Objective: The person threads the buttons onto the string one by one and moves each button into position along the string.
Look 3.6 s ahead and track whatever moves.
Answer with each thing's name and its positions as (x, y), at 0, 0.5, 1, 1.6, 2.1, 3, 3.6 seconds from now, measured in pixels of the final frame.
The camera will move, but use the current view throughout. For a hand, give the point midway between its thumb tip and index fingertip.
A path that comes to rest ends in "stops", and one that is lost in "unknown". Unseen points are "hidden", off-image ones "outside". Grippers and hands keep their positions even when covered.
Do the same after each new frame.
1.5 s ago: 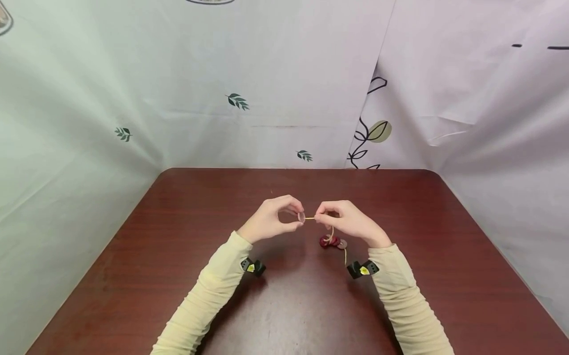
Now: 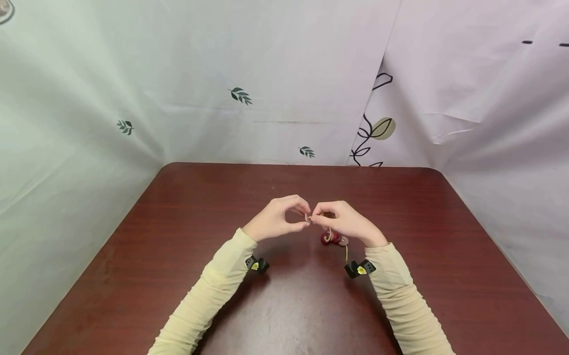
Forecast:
pale translucent button: (308, 218) (309, 217) (312, 219) (311, 216) (314, 214) (320, 229) (323, 234)
yellow string: (329, 230) (326, 232) (324, 230) (314, 231) (315, 229) (311, 218) (311, 223)
left hand: (305, 221) (305, 219) (306, 220) (303, 214) (297, 208) (289, 199) (284, 204)
right hand: (309, 224) (310, 225) (311, 221) (310, 219) (312, 218) (321, 232) (324, 234)

